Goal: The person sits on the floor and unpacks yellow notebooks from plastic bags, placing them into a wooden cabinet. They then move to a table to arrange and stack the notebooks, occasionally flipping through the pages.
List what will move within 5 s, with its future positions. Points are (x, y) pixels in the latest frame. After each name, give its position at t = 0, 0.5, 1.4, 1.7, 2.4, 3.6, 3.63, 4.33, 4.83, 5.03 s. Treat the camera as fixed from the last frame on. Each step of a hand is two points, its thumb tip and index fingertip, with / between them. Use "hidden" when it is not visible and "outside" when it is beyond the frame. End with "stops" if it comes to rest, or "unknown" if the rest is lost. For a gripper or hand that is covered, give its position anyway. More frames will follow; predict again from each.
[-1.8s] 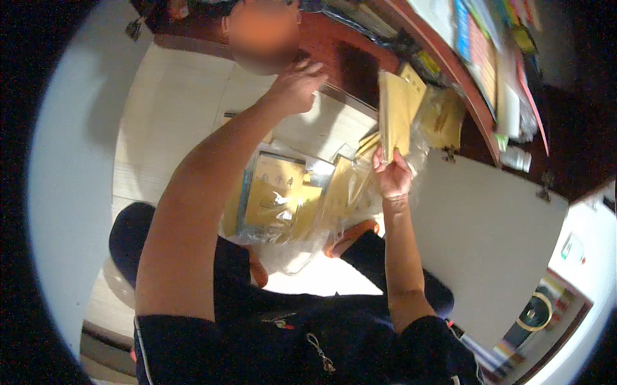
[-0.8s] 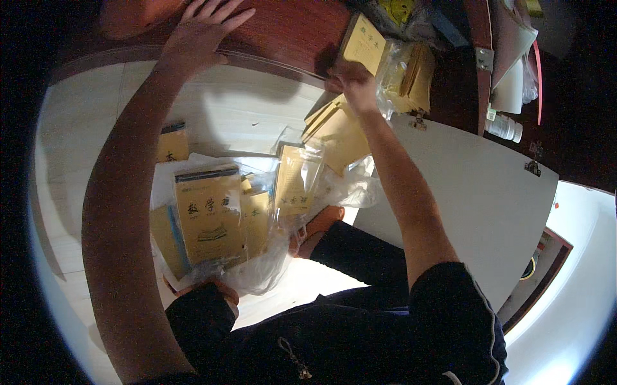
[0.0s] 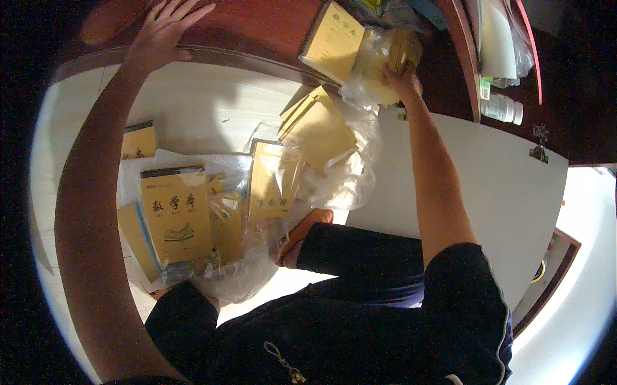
stack of yellow notebooks: (405, 54) (413, 61) (260, 84) (252, 95) outside outside outside hidden hidden hidden
left hand: (190, 51)/(210, 3) (202, 46)/(203, 16) (235, 87)/(252, 72) (232, 72)/(231, 61) (245, 24)/outside (196, 52)/(198, 9) (195, 52)/(197, 10) (180, 43)/(189, 7) (174, 44)/(187, 7) (173, 44)/(188, 6)
right hand: (378, 69)/(402, 61) (402, 74)/(417, 74) (341, 95)/(357, 70) (275, 117)/(285, 95) (252, 30)/(258, 9) outside outside (387, 81)/(397, 75) (386, 76)/(386, 75) (377, 76)/(378, 77)

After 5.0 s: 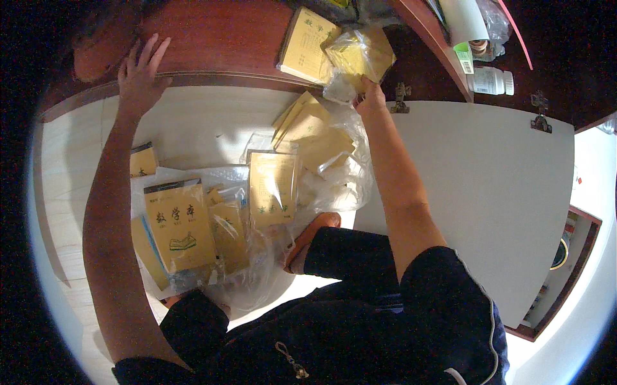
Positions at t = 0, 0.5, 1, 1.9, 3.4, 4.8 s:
knotted plastic bag of yellow notebooks: (359, 56) (358, 57) (352, 60) (298, 127) (183, 38) (183, 38)
plastic bag of red-printed yellow notebooks: hidden (384, 56) (384, 56) (384, 56) (358, 58) (375, 104)
left hand: (162, 72)/(168, 37) (176, 72)/(170, 38) (216, 71)/(212, 56) (286, 174)/(265, 148) (246, 135)/(249, 135) (313, 147)/(287, 98)
right hand: (364, 74)/(366, 75) (358, 69)/(355, 68) (365, 74)/(355, 75) (305, 145)/(288, 134) (376, 65)/(361, 61) (364, 132)/(358, 114)

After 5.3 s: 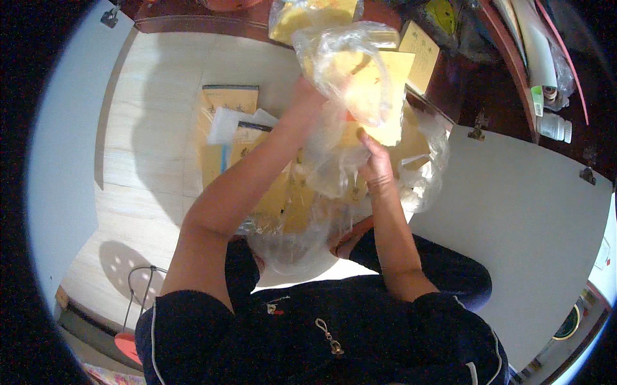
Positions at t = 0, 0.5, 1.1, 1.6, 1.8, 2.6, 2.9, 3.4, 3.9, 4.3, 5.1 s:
plastic bag of red-printed yellow notebooks: (359, 94) (314, 85) (320, 5) (314, 11) stops
stack of yellow notebooks: (419, 56) (419, 56) (419, 56) (409, 55) (411, 52) (407, 76) (395, 65) (425, 11) outside hidden hidden
left hand: (344, 83)/(337, 69) (274, 54)/(308, 55) (276, 6)/(285, 4) (315, 103)/(317, 105) (357, 91)/(355, 88) (403, 119)/(389, 106) (392, 110)/(380, 101) (412, 66)/(392, 55) (365, 78)/(362, 81) (373, 100)/(370, 101) (241, 148)/(238, 146)
right hand: (368, 131)/(361, 118) (340, 121)/(346, 96) (339, 20)/(338, 24) (415, 71)/(435, 79) (390, 67)/(420, 67) (401, 100)/(384, 96) (402, 102)/(385, 94) (444, 48)/(427, 37) outside outside outside

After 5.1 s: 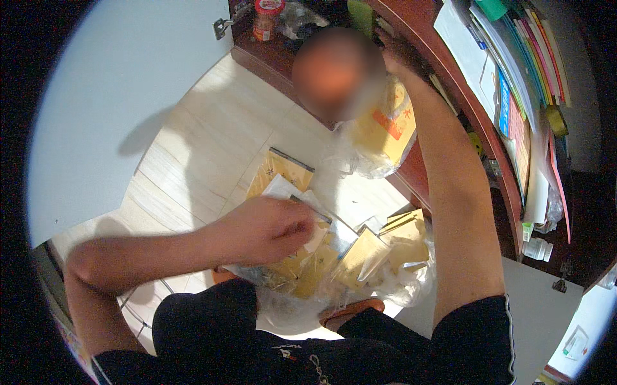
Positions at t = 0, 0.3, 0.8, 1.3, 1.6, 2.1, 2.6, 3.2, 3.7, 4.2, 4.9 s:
thin stack of yellow notebooks: (405, 239) (405, 239) (405, 239) (405, 239) (403, 224) (391, 237) (421, 234) (374, 258) (372, 230) (360, 246) (356, 242)
left hand: (308, 234)/(303, 229) (255, 229)/(255, 232) (267, 231)/(268, 231) (280, 234)/(282, 232) (343, 261)/(340, 257) (335, 268)/(332, 265) (339, 258)/(343, 236) (350, 240)/(347, 230) (360, 229)/(361, 220) (346, 248)/(344, 239) (346, 244)/(343, 238)
right hand: (383, 49)/(382, 30) (394, 50)/(392, 33) (410, 179)/(408, 170) (425, 253)/(430, 253) (410, 231)/(421, 219) (395, 263)/(399, 252) (421, 251)/(427, 240) (387, 265)/(382, 244) (397, 225)/(378, 222) (455, 173)/(458, 166) (468, 175)/(471, 175)

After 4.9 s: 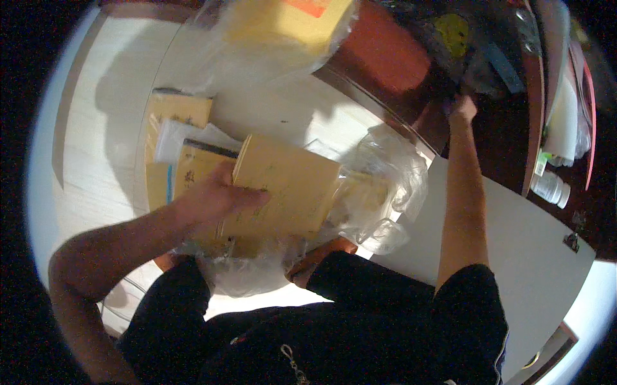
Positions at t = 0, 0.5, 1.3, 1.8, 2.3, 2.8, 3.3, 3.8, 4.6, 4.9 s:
thin stack of yellow notebooks: (281, 191) (275, 180) (258, 184) (258, 185) (267, 182) (294, 157) (283, 199) (265, 233) (199, 189) (201, 194)
plastic bag with a yellow smiley face: (451, 34) (457, 34) (449, 20) (461, 32) (445, 33) stops
left hand: (267, 197)/(268, 185) (261, 193)/(270, 178) (244, 202)/(257, 186) (240, 201)/(248, 184) (246, 199)/(254, 182) (262, 157)/(268, 137) (258, 200)/(269, 180) (251, 196)/(253, 189) (174, 157)/(192, 138) (176, 166)/(192, 152)
right hand: (455, 85)/(458, 86) (442, 54)/(456, 54) (428, 20)/(453, 4) (463, 45)/(469, 34) (407, 92)/(396, 83) (351, 159)/(352, 143) (313, 219)/(314, 200) (281, 245)/(273, 229) (310, 180)/(294, 171) (327, 194)/(318, 188)

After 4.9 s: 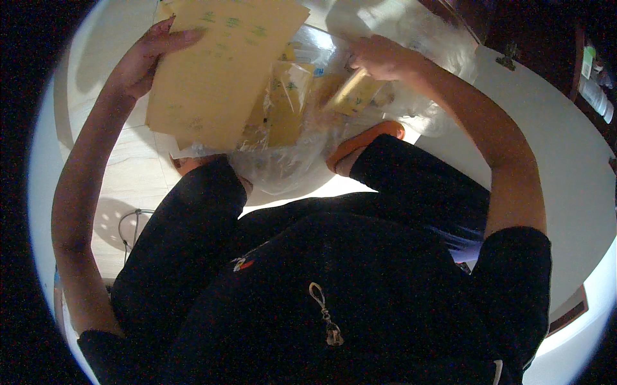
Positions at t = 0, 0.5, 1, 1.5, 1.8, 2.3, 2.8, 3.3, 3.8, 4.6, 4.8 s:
thin stack of yellow notebooks: (224, 69) (243, 19) (261, 18) (250, 46) (264, 27) (400, 20) (477, 11) (460, 12) (478, 11) (477, 4) (485, 5)
yellow notebooks in a clear plastic sleeve: (345, 89) (406, 16) outside (322, 22) (325, 9) (410, 14) (481, 10) (465, 11) (481, 11) (480, 3) (486, 3)
left hand: (193, 35)/(211, 24) outside outside outside outside (345, 2)/(345, 6) (236, 55)/(240, 59) (170, 126)/(180, 121) (190, 105)/(200, 100) (195, 108)/(202, 108) (191, 94)/(204, 92)
right hand: (367, 68)/(357, 64) (450, 31)/(438, 27) (458, 38)/(435, 33) (337, 62)/(336, 46) (359, 40)/(347, 30) (427, 48)/(412, 42) (478, 24)/(485, 27) (466, 30)/(467, 29) (480, 32)/(486, 24) (451, 11)/(474, 7) (467, 7)/(498, 16)

